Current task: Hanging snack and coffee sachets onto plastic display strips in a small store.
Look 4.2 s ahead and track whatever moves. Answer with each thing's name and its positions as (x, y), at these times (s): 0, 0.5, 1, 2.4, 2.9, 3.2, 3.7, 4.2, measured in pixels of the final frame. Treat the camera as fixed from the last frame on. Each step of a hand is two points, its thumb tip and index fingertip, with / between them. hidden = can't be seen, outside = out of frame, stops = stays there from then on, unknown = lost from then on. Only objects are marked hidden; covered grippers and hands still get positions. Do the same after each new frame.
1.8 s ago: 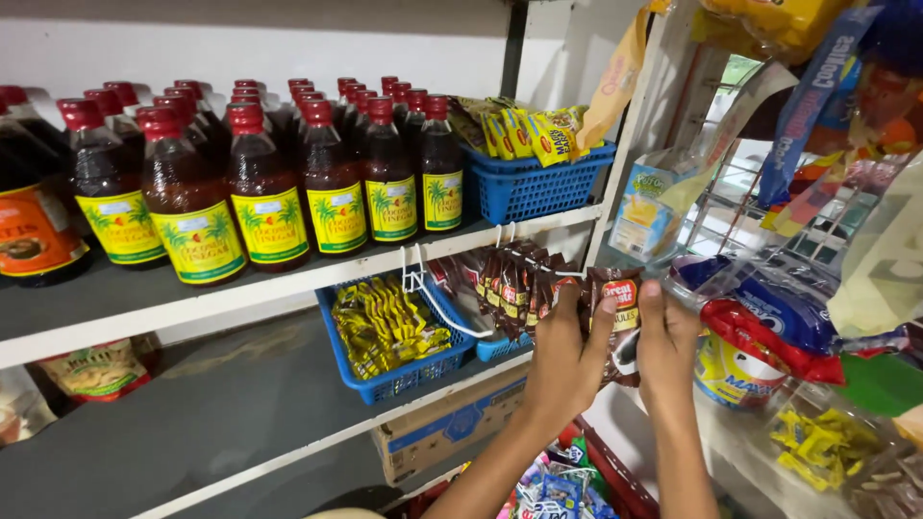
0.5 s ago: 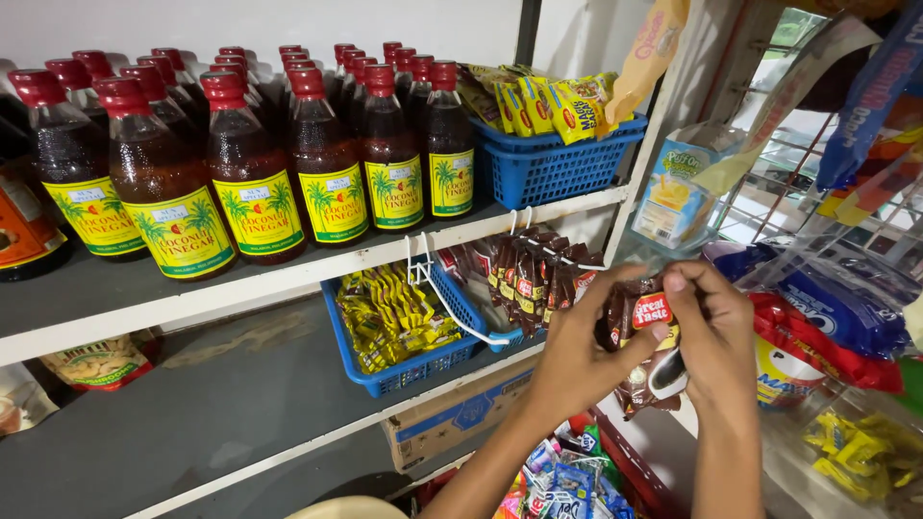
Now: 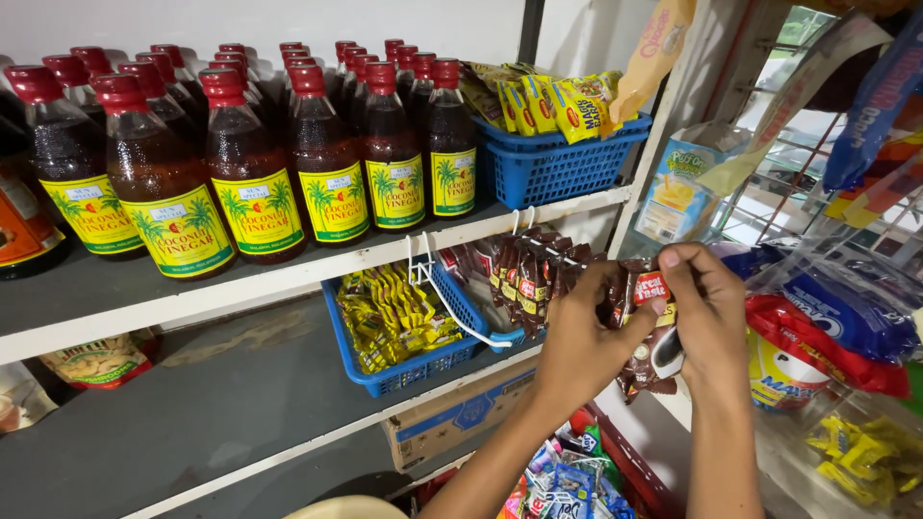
brown Great Taste coffee sachet bundle: (648, 323) (623, 319) (608, 319) hidden hidden hidden hidden hidden
left hand: (661, 304)/(627, 274) (635, 317)/(599, 297) (612, 329)/(567, 297) outside outside outside outside outside
right hand: (667, 255)/(658, 264) (631, 275)/(626, 271) (620, 275)/(621, 268) outside/(511, 513) outside outside outside outside

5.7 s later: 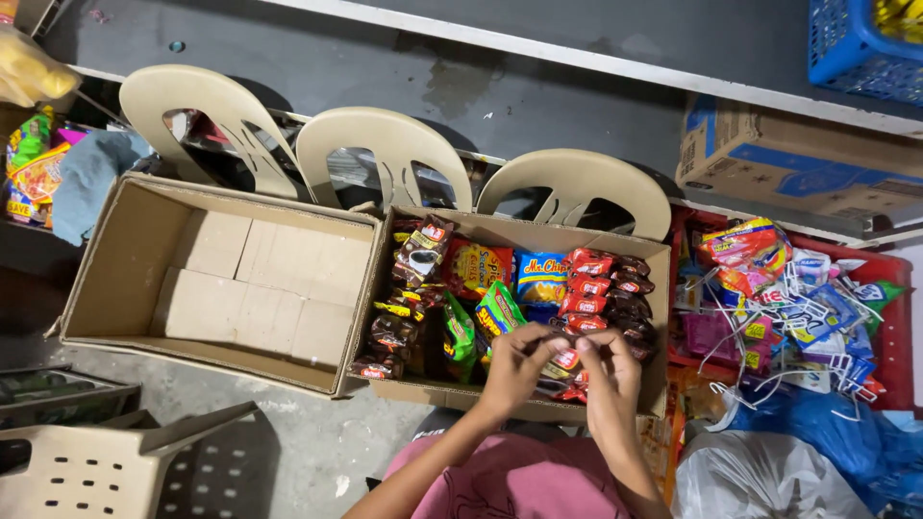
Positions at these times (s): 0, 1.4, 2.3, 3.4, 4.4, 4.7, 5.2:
brown Great Taste coffee sachet bundle: (564, 366) (663, 358) outside outside outside outside outside
left hand: (562, 342)/(563, 340) (678, 319)/(686, 320) outside outside outside outside outside
right hand: (582, 342)/(583, 342) (708, 336)/(695, 340) outside outside outside outside outside

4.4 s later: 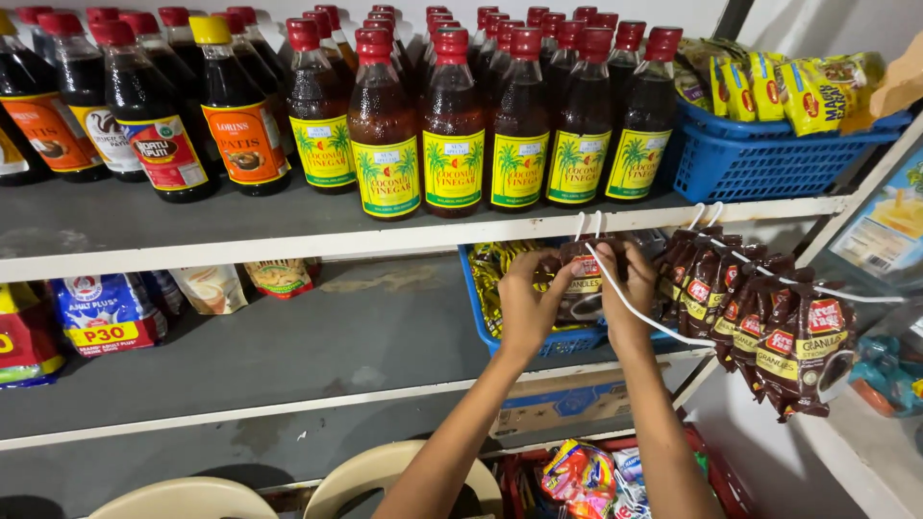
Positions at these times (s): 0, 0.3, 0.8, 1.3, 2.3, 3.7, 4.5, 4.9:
left hand: (572, 265)/(555, 257) (576, 286)/(553, 263) (543, 357)/(527, 328) outside/(444, 506) outside outside outside outside
right hand: (600, 248)/(596, 251) (599, 269)/(596, 262) (608, 342)/(604, 330) outside outside outside outside outside

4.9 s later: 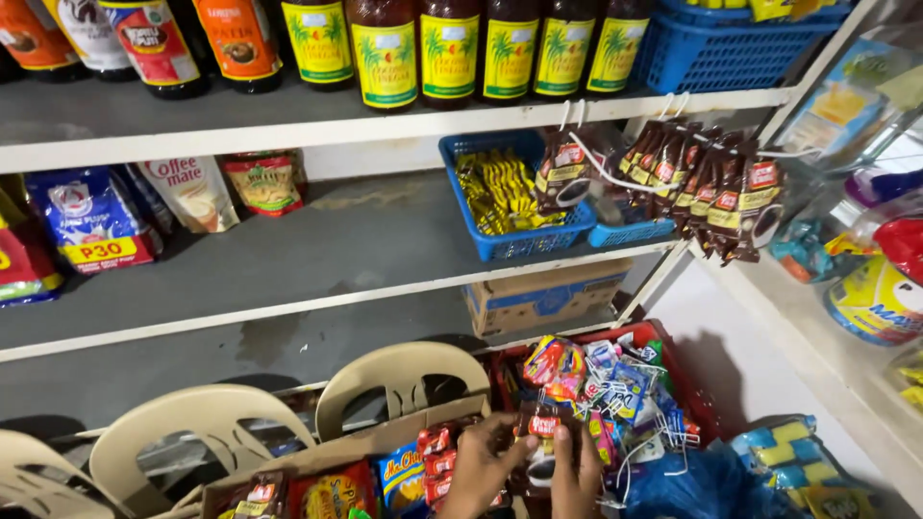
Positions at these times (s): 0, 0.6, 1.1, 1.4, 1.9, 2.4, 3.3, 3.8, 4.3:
brown Great Taste coffee sachet bundle: (541, 444) (592, 362) (673, 250) (672, 230) (611, 224) (574, 182) (566, 172) (576, 202) (576, 202)
left hand: (535, 442)/(529, 424) (579, 330)/(569, 320) (659, 211)/(645, 214) (663, 186)/(647, 190) (604, 200)/(586, 187) (562, 179)/(544, 171) (556, 185)/(534, 172) (551, 267)/(538, 247) (509, 373)/(508, 364)
right hand: (562, 427)/(558, 411) (613, 330)/(604, 327) (712, 204)/(698, 215) (709, 180)/(694, 192) (632, 187)/(632, 180) (593, 151)/(592, 156) (591, 150)/(593, 146) (577, 219)/(582, 209) (539, 342)/(542, 331)

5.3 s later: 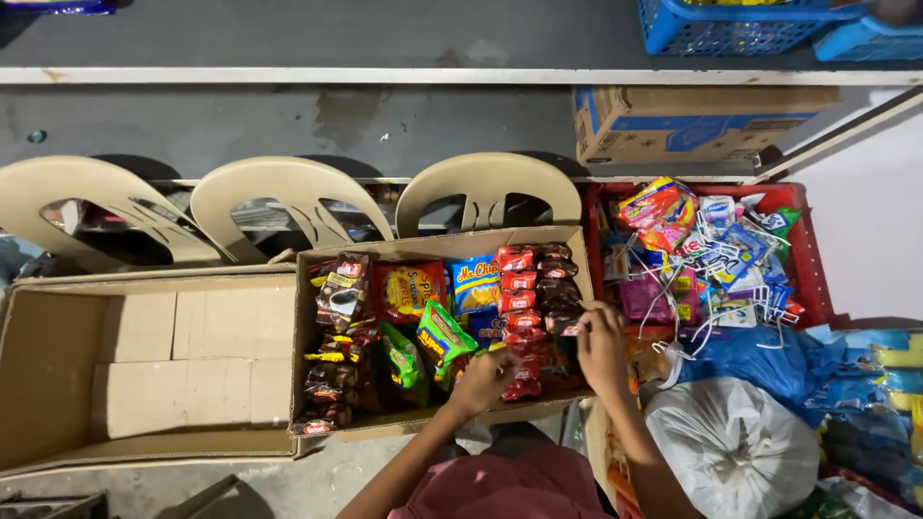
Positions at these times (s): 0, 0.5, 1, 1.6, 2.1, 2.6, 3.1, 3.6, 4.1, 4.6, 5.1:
brown Great Taste coffee sachet bundle: (565, 323) (546, 353) (531, 331) (562, 330) (605, 327) (653, 302) (737, 263) outside outside outside outside
left hand: (515, 370)/(517, 364) (561, 368)/(540, 328) (530, 322)/(520, 317) (540, 310)/(540, 317) (606, 325)/(595, 309) (658, 294)/(639, 287) (756, 234)/(743, 222) outside outside outside outside
right hand: (582, 324)/(585, 320) (571, 329)/(576, 320) (550, 327)/(548, 310) (576, 328)/(574, 319) (629, 319)/(620, 310) (672, 291)/(670, 287) (779, 243)/(769, 238) outside outside outside outside

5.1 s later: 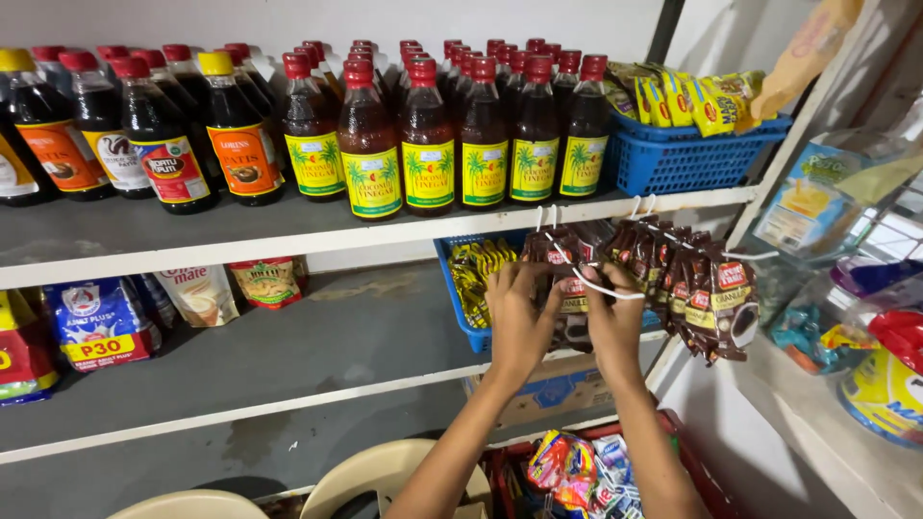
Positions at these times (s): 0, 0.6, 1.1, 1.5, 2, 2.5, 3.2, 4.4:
brown Great Taste coffee sachet bundle: (573, 303) (559, 282) (556, 285) (569, 289) (566, 299) stops
left hand: (563, 287)/(547, 269) (546, 268)/(527, 251) (551, 276)/(529, 245) (554, 313)/(525, 267) (506, 421)/(500, 404) outside outside outside
right hand: (585, 274)/(581, 280) (566, 256)/(571, 253) (569, 258)/(575, 252) (577, 308)/(580, 298) (532, 429)/(535, 416) outside outside outside

